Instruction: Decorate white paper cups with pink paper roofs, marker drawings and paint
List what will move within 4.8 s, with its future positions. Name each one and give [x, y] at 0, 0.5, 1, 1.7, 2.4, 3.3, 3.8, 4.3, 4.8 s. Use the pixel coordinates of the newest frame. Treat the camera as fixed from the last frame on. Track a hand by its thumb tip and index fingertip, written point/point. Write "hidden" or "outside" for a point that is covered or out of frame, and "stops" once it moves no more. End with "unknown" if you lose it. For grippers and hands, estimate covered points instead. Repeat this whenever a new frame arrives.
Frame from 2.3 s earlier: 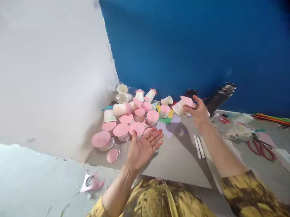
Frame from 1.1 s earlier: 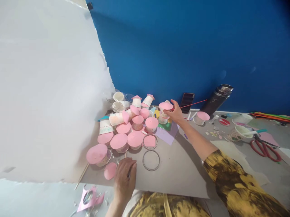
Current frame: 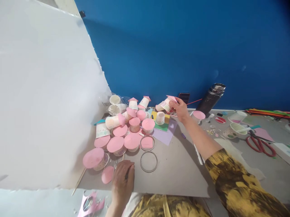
white paper cup with pink roof: [168, 104] [167, 112] [163, 120] [154, 109] stops
pink paper circle roof: [161, 108] [163, 118] [160, 129] [139, 149] [148, 144] [172, 140] [171, 142] stops
small white paper cup: [160, 118] [160, 118] [160, 118] [160, 118] [167, 137] [169, 149] stops
left hand: [131, 167]/[134, 166] [159, 141]/[160, 139] [160, 135]/[163, 139] [135, 155]/[134, 161] [143, 152]/[140, 157] [168, 145]/[161, 146] [167, 144]/[160, 147] [166, 144]/[162, 137] [165, 142]/[163, 139]
right hand: [169, 101]/[172, 96] [173, 108]/[168, 109] [169, 117]/[163, 112] [161, 106]/[167, 98] [169, 139]/[170, 130] [178, 139]/[176, 138] [168, 141]/[168, 133] [168, 143]/[168, 135] [174, 142]/[172, 140]

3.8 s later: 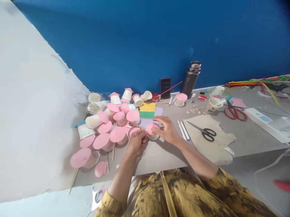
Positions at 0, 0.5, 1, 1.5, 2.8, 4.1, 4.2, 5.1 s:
left hand: [150, 131]/[144, 135] [149, 132]/[146, 126] [148, 130]/[147, 127] [150, 129]/[148, 123] [152, 131]/[152, 124] [152, 132]/[151, 123] [151, 132]/[150, 124] [149, 131]/[151, 131]
right hand: [152, 128]/[152, 121] [152, 130]/[152, 123] [158, 127]/[156, 126] [157, 128]/[156, 127] [155, 131]/[153, 124] [158, 128]/[156, 122] [155, 129]/[153, 123] [165, 129]/[162, 125]

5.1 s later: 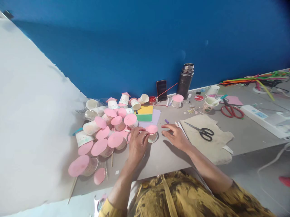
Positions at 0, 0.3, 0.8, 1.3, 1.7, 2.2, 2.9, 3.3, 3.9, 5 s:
pink paper circle roof: [151, 129] [153, 126] [153, 124] [166, 140] [169, 146] [163, 149] [166, 146] [161, 148] [160, 149] [164, 162]
white and blue glue stick: hidden hidden hidden hidden hidden hidden [178, 137] [169, 148] [168, 146] [174, 152]
left hand: [147, 134]/[149, 134] [140, 132]/[141, 131] [137, 135]/[138, 136] [163, 134]/[161, 141] [169, 141]/[167, 151] [168, 146]/[167, 147] [168, 149]/[166, 139] [167, 153]/[164, 137] [163, 150]/[162, 137] [163, 151]/[170, 150]
right hand: [162, 131]/[160, 127] [160, 131]/[156, 126] [159, 122]/[158, 123] [172, 135]/[173, 140] [212, 110]/[210, 116] [185, 96]/[188, 95] [178, 142]/[178, 136] [167, 150]/[166, 146] [163, 146]/[163, 144] [173, 149]/[171, 145]

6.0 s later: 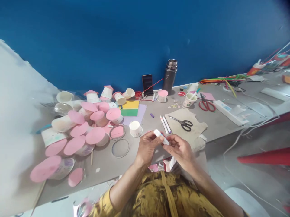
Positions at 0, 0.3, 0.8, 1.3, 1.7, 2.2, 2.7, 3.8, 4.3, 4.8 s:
pink paper circle roof: [151, 132] [149, 132] [151, 135] [152, 137] [154, 134] [157, 141] [156, 140] [155, 141] [154, 142] [156, 139]
white and blue glue stick: [161, 137] [160, 139] [155, 140] [167, 135] [167, 140] [162, 138] [160, 140] [158, 144] [161, 142] [159, 142]
left hand: [166, 136]/[164, 135] [165, 139]/[163, 136] [159, 138]/[157, 139] [151, 137]/[152, 130] [149, 132]/[150, 136] [155, 140]/[155, 130] [152, 141]/[150, 128] [150, 133]/[158, 132] [146, 134]/[156, 133] [144, 131]/[154, 131]
right hand: [163, 146]/[165, 142] [164, 144]/[163, 147] [157, 147]/[158, 151] [168, 138]/[165, 141] [167, 143]/[165, 140] [162, 141]/[158, 135] [159, 142]/[155, 137] [159, 145]/[155, 141] stops

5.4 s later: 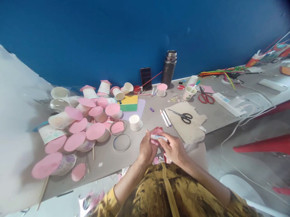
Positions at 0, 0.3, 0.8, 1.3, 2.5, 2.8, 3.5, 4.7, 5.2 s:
pink paper circle roof: [156, 136] [156, 135] [155, 136] [153, 137] [136, 118] [138, 118] [134, 120] stops
white and blue glue stick: [159, 138] [161, 134] [159, 134] [158, 134] [165, 130] stops
left hand: [148, 128]/[159, 129] [147, 130]/[157, 130] [143, 129]/[152, 130] [148, 130]/[154, 127] [138, 116]/[138, 111] [139, 119]/[141, 113] [134, 122]/[131, 112] [137, 123]/[135, 114] [136, 121]/[133, 115]
right hand: [160, 138]/[156, 137] [161, 134]/[159, 135] [161, 136]/[156, 131] [158, 135]/[156, 131] [167, 130]/[162, 130] stops

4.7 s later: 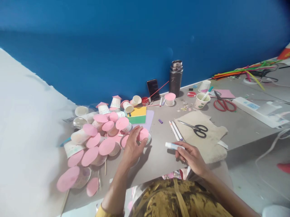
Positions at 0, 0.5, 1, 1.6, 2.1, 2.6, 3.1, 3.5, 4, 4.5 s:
white and blue glue stick: [174, 146] [174, 146] [174, 147] [174, 148] [174, 147] [172, 147] [172, 136] [163, 129] stops
left hand: [145, 137]/[143, 128] [144, 136]/[141, 128] [138, 141]/[138, 128] [137, 139]/[142, 132] [137, 139]/[141, 131] [140, 141]/[135, 125] [142, 140]/[131, 124] [137, 144]/[129, 130] [138, 134]/[139, 128] [140, 131]/[142, 128]
right hand: [177, 147]/[171, 145] [177, 147]/[171, 146] [177, 147]/[172, 146] [177, 148]/[172, 147] [176, 148]/[171, 146] [174, 148]/[170, 145] [171, 139]/[168, 138] [163, 134]/[164, 135] [153, 145]/[154, 134] [143, 141]/[142, 131]

